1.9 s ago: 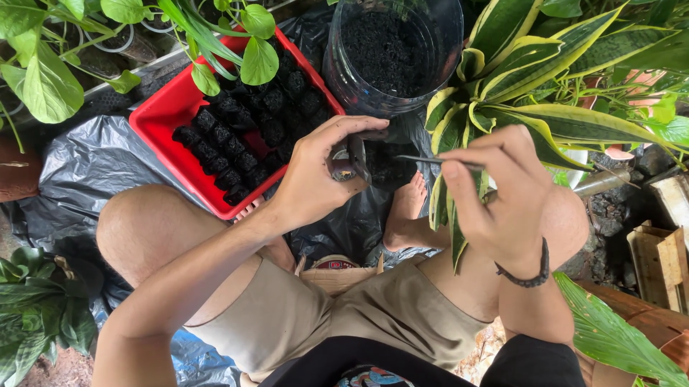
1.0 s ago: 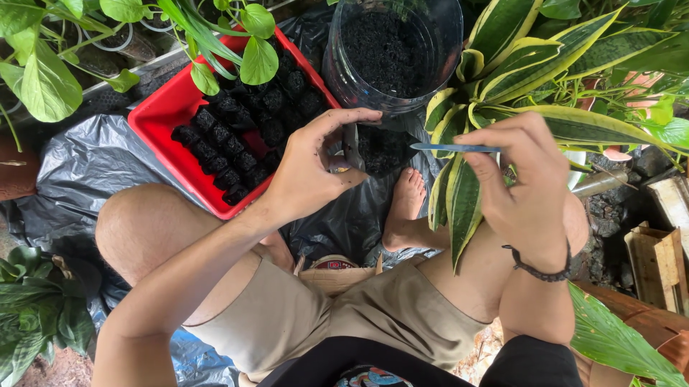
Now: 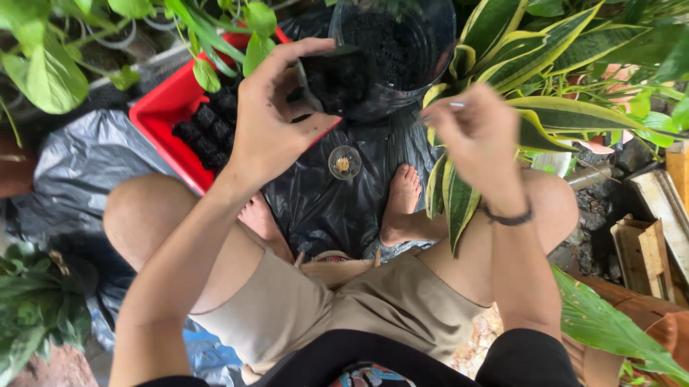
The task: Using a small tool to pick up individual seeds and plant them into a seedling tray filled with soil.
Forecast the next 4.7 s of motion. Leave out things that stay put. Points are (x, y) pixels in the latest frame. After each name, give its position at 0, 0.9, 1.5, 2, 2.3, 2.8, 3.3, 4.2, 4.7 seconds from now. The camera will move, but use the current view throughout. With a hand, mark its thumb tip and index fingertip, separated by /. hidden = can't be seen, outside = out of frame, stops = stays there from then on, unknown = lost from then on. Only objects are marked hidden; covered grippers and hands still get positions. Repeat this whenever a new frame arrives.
black soil-filled seedling bag: (335, 80) (210, 16) (262, 34) (333, 82) (349, 96) (338, 102) (336, 110) (349, 106) (348, 107)
metal tweezers: (452, 105) hidden hidden hidden hidden hidden (427, 135) (433, 157) (414, 151)
clear cup of seeds: (344, 162) (340, 157) (331, 139) (370, 128) (385, 134) (368, 147) (359, 147) (371, 144) (369, 145)
left hand: (336, 124)/(329, 47) (239, 42)/outside (292, 65)/(243, 5) (352, 114)/(329, 49) (368, 135)/(344, 63) (356, 138)/(331, 67) (353, 147)/(327, 71) (362, 149)/(337, 68) (363, 149)/(338, 69)
right hand: (438, 112)/(448, 114) (331, 171)/(351, 148) (334, 168)/(348, 120) (357, 163)/(395, 105) (360, 168)/(406, 117) (431, 127)/(426, 109) (428, 145)/(441, 131) (422, 168)/(425, 147) (397, 154)/(411, 146)

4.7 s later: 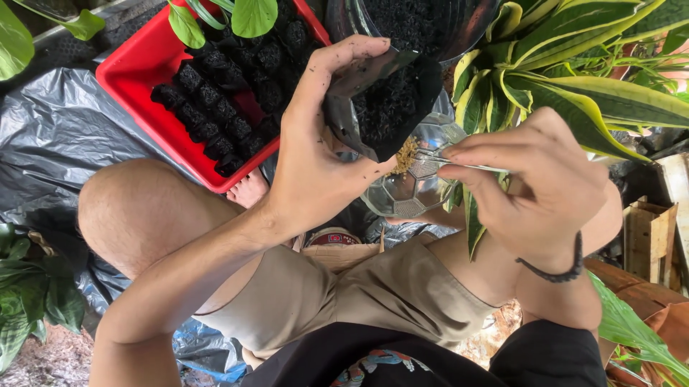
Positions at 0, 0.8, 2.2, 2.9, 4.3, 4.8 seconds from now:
metal tweezers: (463, 163) (412, 166) (411, 165) (410, 165) hidden hidden
clear cup of seeds: (415, 168) (407, 175) (406, 176) (405, 175) (398, 181) (398, 183)
right hand: (437, 164)/(460, 158) (420, 173)/(413, 165) (419, 170)/(413, 165) (421, 170)/(414, 167) (413, 164)/(405, 160) (418, 165)/(405, 161)

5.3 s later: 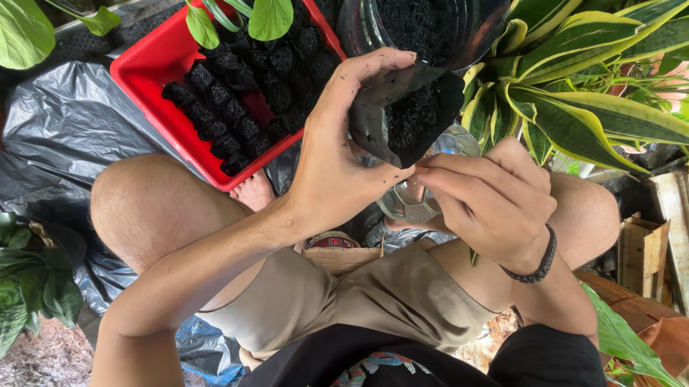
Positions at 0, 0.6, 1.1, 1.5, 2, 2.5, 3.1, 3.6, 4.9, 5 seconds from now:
black soil-filled seedling bag: (407, 114) (406, 115) (437, 155) (438, 164) (418, 134) (405, 114) (372, 125) (369, 114) (401, 81) (416, 90)
metal tweezers: hidden (435, 169) (484, 182) (465, 169) (642, 153) hidden hidden hidden (523, 75) (548, 70)
clear cup of seeds: (418, 191) (425, 180) (441, 212) (442, 219) (434, 194) (429, 173) (430, 113) (351, 141) (380, 144) (380, 144)
left hand: (418, 168)/(398, 58) (420, 168)/(401, 60) (456, 190)/(444, 104) (436, 210)/(446, 112) (424, 179)/(429, 86) (417, 157)/(409, 62) (384, 165)/(365, 61) (400, 141)/(370, 51) (405, 125)/(410, 23) (410, 128)/(423, 42)
right hand: (436, 172)/(422, 168) (454, 165)/(446, 176) (498, 186)/(512, 197) (472, 174)/(482, 177) (611, 147)/(616, 133) (402, 232)/(470, 109) (417, 158)/(450, 77) (346, 156)/(367, 118) (527, 88)/(535, 52) (541, 81)/(564, 79)

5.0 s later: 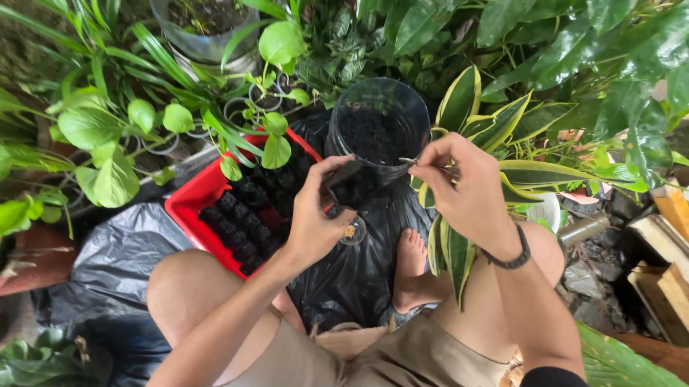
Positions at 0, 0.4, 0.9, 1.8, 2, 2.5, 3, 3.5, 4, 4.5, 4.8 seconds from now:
black soil-filled seedling bag: (351, 185) (363, 196) (368, 197) (378, 200) (377, 204) (381, 204) (375, 207) (373, 206) (371, 206) (371, 205) (375, 203)
metal tweezers: (411, 161) (416, 183) (397, 196) (393, 208) (398, 202) (391, 198) (390, 197) (399, 197) (399, 196) (388, 201) (394, 194)
left hand: (355, 209)/(346, 160) (357, 216)/(361, 172) (365, 219)/(368, 172) (374, 225)/(377, 168) (378, 229)/(380, 179) (384, 228)/(371, 178) (384, 224)/(380, 178) (378, 224)/(374, 176) (381, 221)/(375, 178) (382, 223)/(376, 173) (373, 226)/(378, 167)
right hand: (411, 167)/(421, 164) (417, 181)/(432, 180) (403, 192)/(395, 189) (405, 209)/(397, 203) (405, 201)/(400, 200) (402, 204)/(399, 202) (398, 203)/(399, 203) (412, 201)/(410, 202) (412, 198)/(410, 201) (398, 203)/(397, 205) (409, 199)/(406, 201)

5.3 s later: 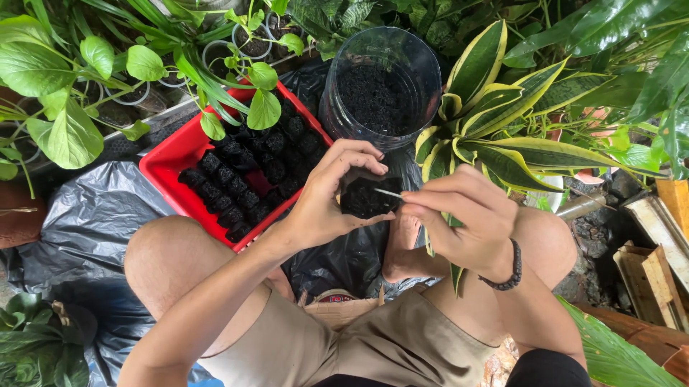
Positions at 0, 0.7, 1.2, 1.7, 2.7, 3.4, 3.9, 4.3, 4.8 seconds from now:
black soil-filled seedling bag: (370, 197) (371, 191) (370, 190) (366, 189) (356, 179) (254, 141) (244, 174) (246, 177) (243, 169)
metal tweezers: (392, 193) (397, 188) (389, 189) (400, 185) (402, 174) (416, 169) (415, 170) (411, 169) (402, 169)
left hand: (391, 215)/(385, 168) (378, 215)/(384, 165) (378, 207)/(384, 162) (372, 202)/(380, 159) (369, 201)/(367, 156) (275, 156)/(247, 131) (257, 189)/(237, 171) (257, 192)/(247, 171) (255, 190)/(252, 173)
right hand: (405, 197)/(404, 197) (412, 193)/(410, 191) (402, 190)/(400, 193) (417, 185)/(411, 183) (415, 171)/(414, 169) (429, 167)/(431, 165) (427, 169)/(430, 167) (422, 169)/(425, 166) (414, 170)/(416, 166)

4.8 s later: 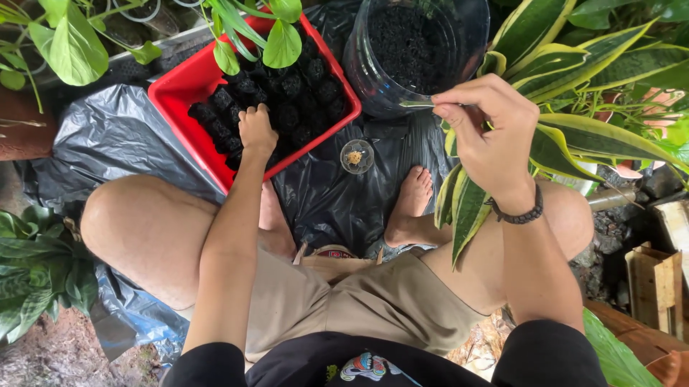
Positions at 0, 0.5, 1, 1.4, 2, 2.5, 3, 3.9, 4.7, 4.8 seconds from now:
metal tweezers: (421, 104) (420, 105) (426, 108) (434, 112) (432, 110) (431, 111) (436, 110) hidden hidden hidden
empty black seedling bag: hidden hidden hidden hidden hidden hidden hidden (381, 112) (456, 94) (437, 98)
left hand: (267, 131)/(265, 112) (265, 129)/(266, 122) (263, 131)/(266, 117) (263, 129)/(270, 117) (277, 143)/(269, 136) (270, 143)/(271, 141) (260, 142)/(262, 138) (359, 94)/(364, 89) (410, 161)/(443, 68) (423, 148)/(445, 91)
right hand: (435, 108)/(438, 101) (432, 110)/(435, 102) (438, 111)/(441, 104) (449, 119)/(452, 110) (446, 115)/(450, 109) (446, 116)/(448, 109) (445, 118)/(447, 108) (460, 134)/(436, 123) (444, 137)/(482, 89) (435, 137)/(461, 92)

